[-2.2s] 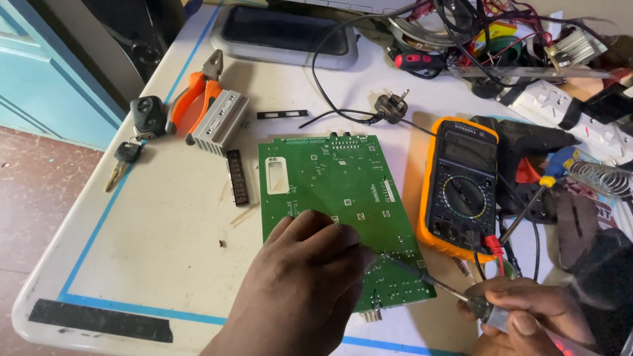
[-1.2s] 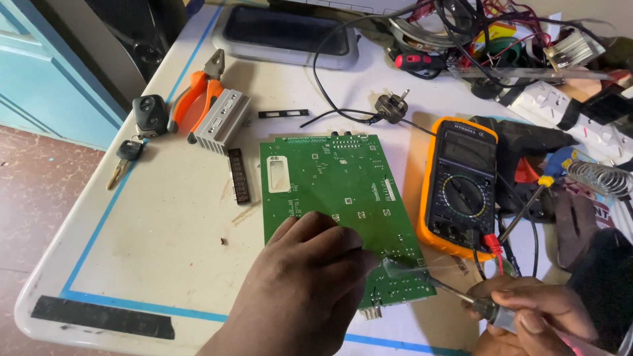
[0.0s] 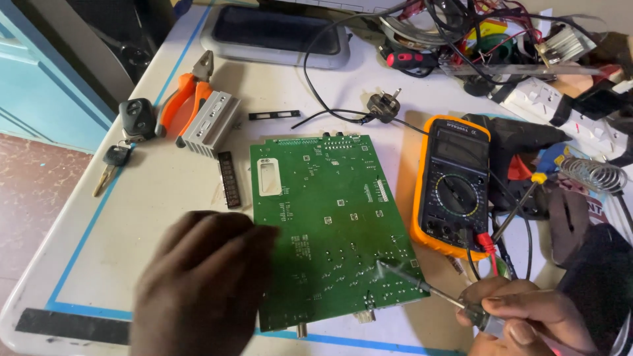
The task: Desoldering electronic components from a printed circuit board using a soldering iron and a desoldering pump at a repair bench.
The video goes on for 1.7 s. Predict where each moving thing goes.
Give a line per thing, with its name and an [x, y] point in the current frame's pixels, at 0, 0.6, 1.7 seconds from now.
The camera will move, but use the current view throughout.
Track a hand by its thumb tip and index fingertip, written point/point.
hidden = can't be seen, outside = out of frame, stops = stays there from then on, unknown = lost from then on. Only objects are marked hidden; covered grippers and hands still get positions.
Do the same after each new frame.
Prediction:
green printed circuit board: [334, 225] [331, 232] [326, 195]
soldering iron: [485, 320] [484, 273] [529, 269]
left hand: [268, 241]/[280, 236] [262, 332]/[257, 317] [269, 329]/[281, 246]
right hand: [515, 324]/[486, 300] [517, 328]/[469, 265] [531, 302]/[469, 276]

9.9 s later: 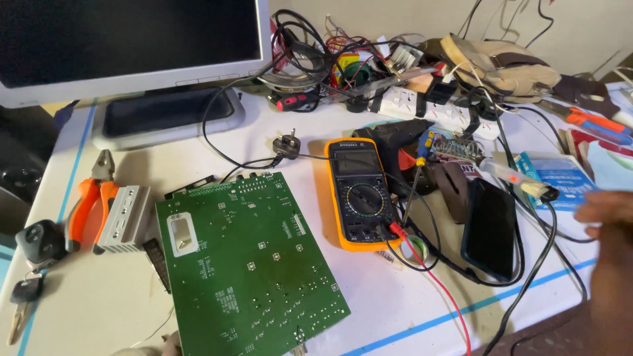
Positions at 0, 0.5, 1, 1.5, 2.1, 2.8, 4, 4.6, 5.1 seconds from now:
green printed circuit board: hidden [250, 260] [251, 248] [274, 242] [212, 244] [224, 241] [215, 248] [213, 248] [228, 249]

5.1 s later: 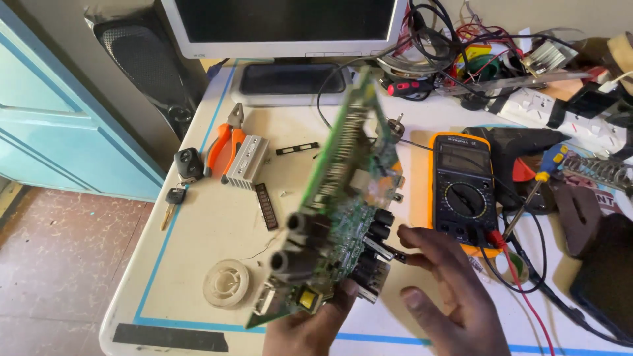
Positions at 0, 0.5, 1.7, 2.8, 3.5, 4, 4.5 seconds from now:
green printed circuit board: [331, 208] [427, 253] [401, 244] [432, 225] [350, 192] [360, 204] [400, 212]
finned aluminium heatsink: [247, 161] [247, 161] [382, 290] [543, 282] [405, 255] [400, 250] [429, 264]
left hand: [358, 282]/[348, 245] [354, 312]/[405, 261] [356, 309]/[358, 275] [341, 237]/[356, 220] [346, 270]/[352, 266] [388, 312]/[389, 270] [410, 341]/[392, 260]
right hand: [405, 308]/[409, 244] [572, 312]/[539, 299] [502, 272]/[497, 255] [580, 284]/[563, 241] [386, 297]/[419, 198] [395, 297]/[423, 204] [435, 315]/[432, 213]

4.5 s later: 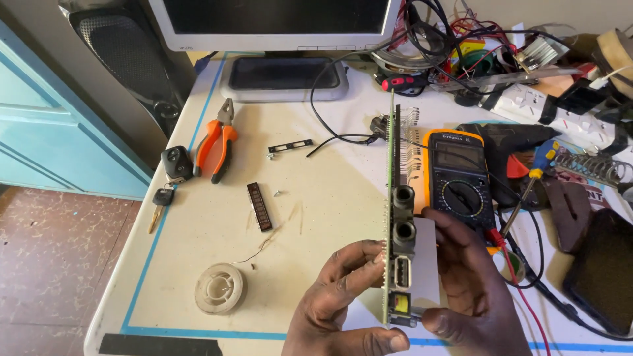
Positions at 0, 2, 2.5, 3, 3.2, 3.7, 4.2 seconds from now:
green printed circuit board: [396, 213] [491, 265] [454, 268] [390, 251] [380, 241] stops
black smartphone: [603, 269] [603, 269] [603, 269] [603, 269] [603, 269] [603, 269] outside
left hand: [406, 346]/[388, 263] [429, 312]/[450, 306] [385, 293]/[410, 269] [346, 278]/[371, 252] [338, 276]/[364, 247] [381, 294]/[394, 277] [390, 293]/[416, 284]

